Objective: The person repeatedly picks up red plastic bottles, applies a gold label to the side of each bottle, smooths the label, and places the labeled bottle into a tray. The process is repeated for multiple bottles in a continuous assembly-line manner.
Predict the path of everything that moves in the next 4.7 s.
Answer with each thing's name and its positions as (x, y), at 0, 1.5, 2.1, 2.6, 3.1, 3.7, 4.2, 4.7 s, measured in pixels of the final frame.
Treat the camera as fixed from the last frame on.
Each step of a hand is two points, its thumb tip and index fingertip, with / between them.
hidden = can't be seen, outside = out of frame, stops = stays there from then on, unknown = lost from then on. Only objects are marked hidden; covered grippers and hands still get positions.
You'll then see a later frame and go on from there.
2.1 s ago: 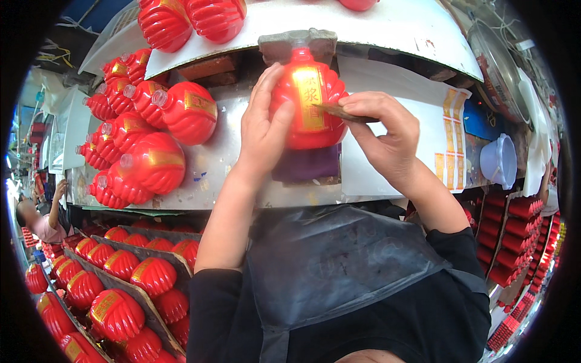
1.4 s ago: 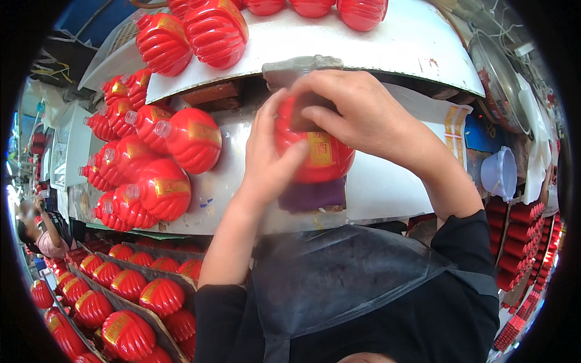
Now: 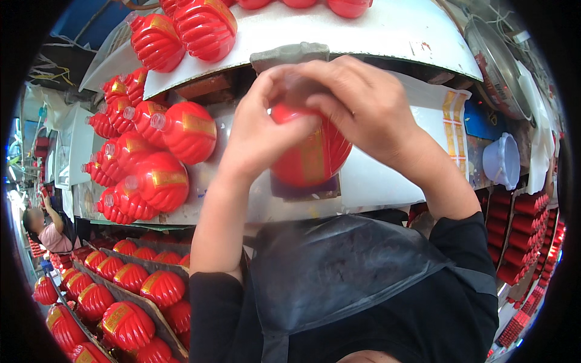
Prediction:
red ribbed plastic bottle: (309, 143) (290, 129) (292, 124) (337, 112) (381, 14) (393, 8) stops
red ribbed plastic bottle: hidden hidden hidden hidden (419, 282) (419, 282) (414, 282) (420, 269)
flat brown scraper card: (304, 93) (299, 136) (275, 157) (413, 128) (463, 235) hidden hidden hidden
left hand: (313, 113)/(297, 71) (248, 87)/(252, 79) (251, 93)/(253, 84) (323, 73)/(322, 52) outside outside (384, 40)/(390, 27) (353, 69)/(359, 58)
right hand: (322, 99)/(309, 76) (310, 138)/(303, 120) (299, 154)/(284, 144) (421, 120)/(413, 108) (469, 220)/(466, 220) (431, 260)/(435, 264) (408, 285)/(411, 286) (425, 267)/(427, 268)

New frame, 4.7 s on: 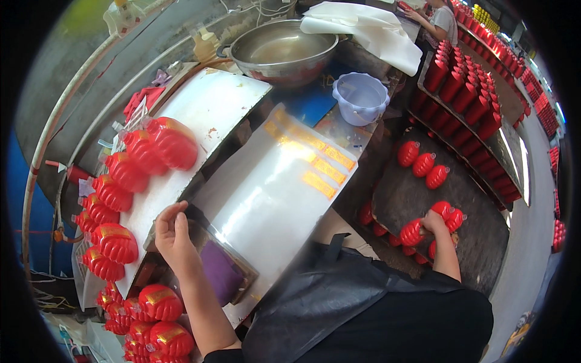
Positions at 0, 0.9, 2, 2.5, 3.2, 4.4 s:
red ribbed plastic bottle: (413, 232) (283, 42) (264, 29) (200, 263) (198, 259) (186, 262)
flat brown scraper card: hidden (317, 49) (310, 38) (232, 234) (307, 182) (271, 216)
gold label with characters: (275, 132) (275, 132) (275, 132) (275, 132) (275, 138) (231, 217)
left hand: (179, 214)/(178, 205) (204, 271)/(202, 264) (206, 281)/(204, 274) (221, 272)/(191, 259) (189, 269)/(167, 261) (191, 267)/(171, 255)
right hand: (422, 221)/(427, 218) (307, 32)/(308, 38) (296, 11)/(305, 11) (178, 230)/(184, 217) (296, 162)/(286, 151) (235, 209)/(241, 213)

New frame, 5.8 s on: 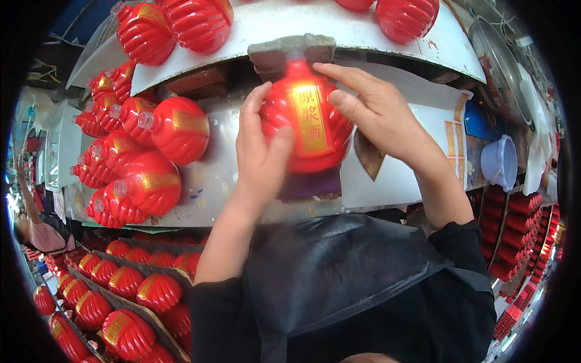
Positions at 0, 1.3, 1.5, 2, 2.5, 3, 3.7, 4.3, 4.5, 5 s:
red ribbed plastic bottle: (307, 120) (306, 117) (306, 117) (307, 116) (305, 118) (306, 116) (307, 126) (309, 123) (314, 138) (319, 147)
flat brown scraper card: (369, 154) (363, 178) (363, 178) (366, 104) (318, 149) (332, 167) (299, 85) (322, 178) (332, 110) (335, 105)
gold label with characters: (310, 118) (316, 127) (316, 126) (317, 125) (310, 126) (314, 137) (308, 123) (314, 119) (337, 155) (350, 183)
left hand: (292, 129)/(265, 87) (306, 135)/(275, 90) (307, 135)/(275, 91) (307, 135)/(275, 91) (283, 129)/(277, 90) (269, 126)/(276, 88) (281, 121)/(267, 85) (288, 81)/(284, 66) (291, 98)/(282, 64) (326, 126)/(308, 74)
right hand: (329, 101)/(321, 65) (326, 138)/(330, 81) (326, 138)/(331, 80) (356, 79)/(334, 74) (334, 161)/(323, 161) (341, 176)/(338, 182) (305, 74)/(292, 57) (340, 173)/(332, 166) (339, 112)/(335, 87) (341, 104)/(338, 75)

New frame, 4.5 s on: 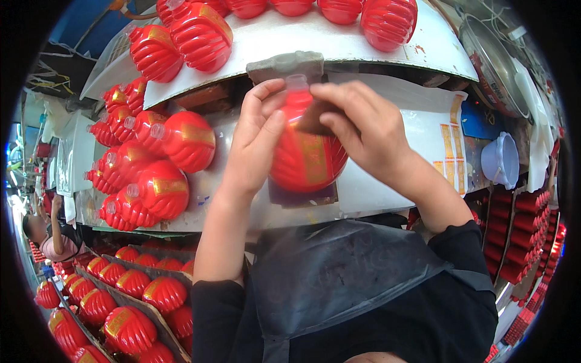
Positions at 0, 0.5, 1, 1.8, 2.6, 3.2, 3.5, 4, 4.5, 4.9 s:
red ribbed plastic bottle: (307, 145) (309, 152) (300, 143) (294, 143) (286, 136) (292, 140) (309, 149) (426, 70) (420, 26) (436, 30)
flat brown scraper card: (318, 118) (319, 113) (320, 172) (287, 133) (300, 167) (295, 130) (334, 133) (479, 195) (439, 279) (418, 307)
gold label with characters: (311, 152) (314, 165) (296, 142) (294, 120) (288, 130) (290, 117) (342, 98) (436, 74) (430, 26) (444, 33)
left hand: (283, 110)/(276, 80) (315, 133)/(298, 88) (285, 95)/(278, 80) (266, 92)/(264, 88) (238, 92)/(240, 93) (249, 94)/(247, 95) (295, 111)/(284, 102) (444, 31)/(434, 19) outside (431, 4)/outside
right hand: (325, 120)/(319, 97) (325, 112)/(319, 86) (331, 182)/(325, 178) (308, 160)/(297, 151) (315, 176)/(305, 177) (317, 146)/(311, 137) (344, 136)/(342, 115) (491, 182)/(484, 177) (436, 276)/(438, 282) (410, 297)/(418, 305)

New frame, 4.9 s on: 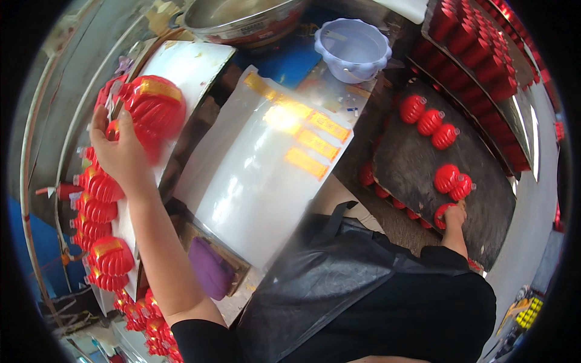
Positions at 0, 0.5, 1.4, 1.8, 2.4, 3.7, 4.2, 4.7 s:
red ribbed plastic bottle: (141, 143) (127, 142) (128, 130) stops
red ribbed plastic bottle: (445, 216) (448, 209) (417, 193) (406, 159) outside outside (199, 271) (192, 254)
flat brown scraper card: (461, 211) hidden hidden (464, 158) outside outside (223, 259) (296, 120)
left hand: (123, 110)/(100, 109) (170, 131)/(120, 163) (124, 169)/(106, 188) (113, 189)/(101, 212) (104, 205)/(97, 201) (195, 272)/(187, 257) (211, 275)/(171, 266) (186, 269)/(160, 259)
right hand: (445, 213)/(460, 208) (441, 201)/(447, 189) (427, 179)/(430, 175) (452, 124)/(456, 124) outside outside (165, 254)/(173, 241) (280, 100)/(283, 91)

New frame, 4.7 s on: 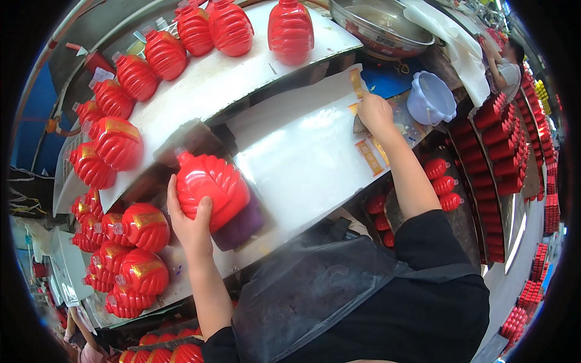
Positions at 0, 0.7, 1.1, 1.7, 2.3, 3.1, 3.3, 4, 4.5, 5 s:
flat brown scraper card: (360, 125) (356, 217) (336, 213) (269, 198) (269, 201) (269, 205) (272, 203) (275, 196) (269, 205) (270, 205)
gold label with characters: (358, 83) (338, 161) (337, 174) (197, 186) (192, 194) (195, 192) stops
left hand: (206, 198)/(175, 176) (203, 195)/(176, 178) (210, 193)/(185, 176) (196, 188)/(175, 169) (199, 185)/(179, 166) (213, 205)/(186, 173) (204, 205)/(186, 174) (203, 206)/(187, 176) (216, 207)/(186, 176) (218, 205)/(187, 176)
right hand: (359, 102)/(362, 98) (354, 192)/(347, 177) (355, 200)/(348, 189) (240, 174)/(227, 173) (245, 220)/(227, 203) (232, 196)/(209, 153) (232, 195)/(209, 152) (231, 181)/(209, 150) (227, 195)/(207, 152) (227, 195)/(208, 151)

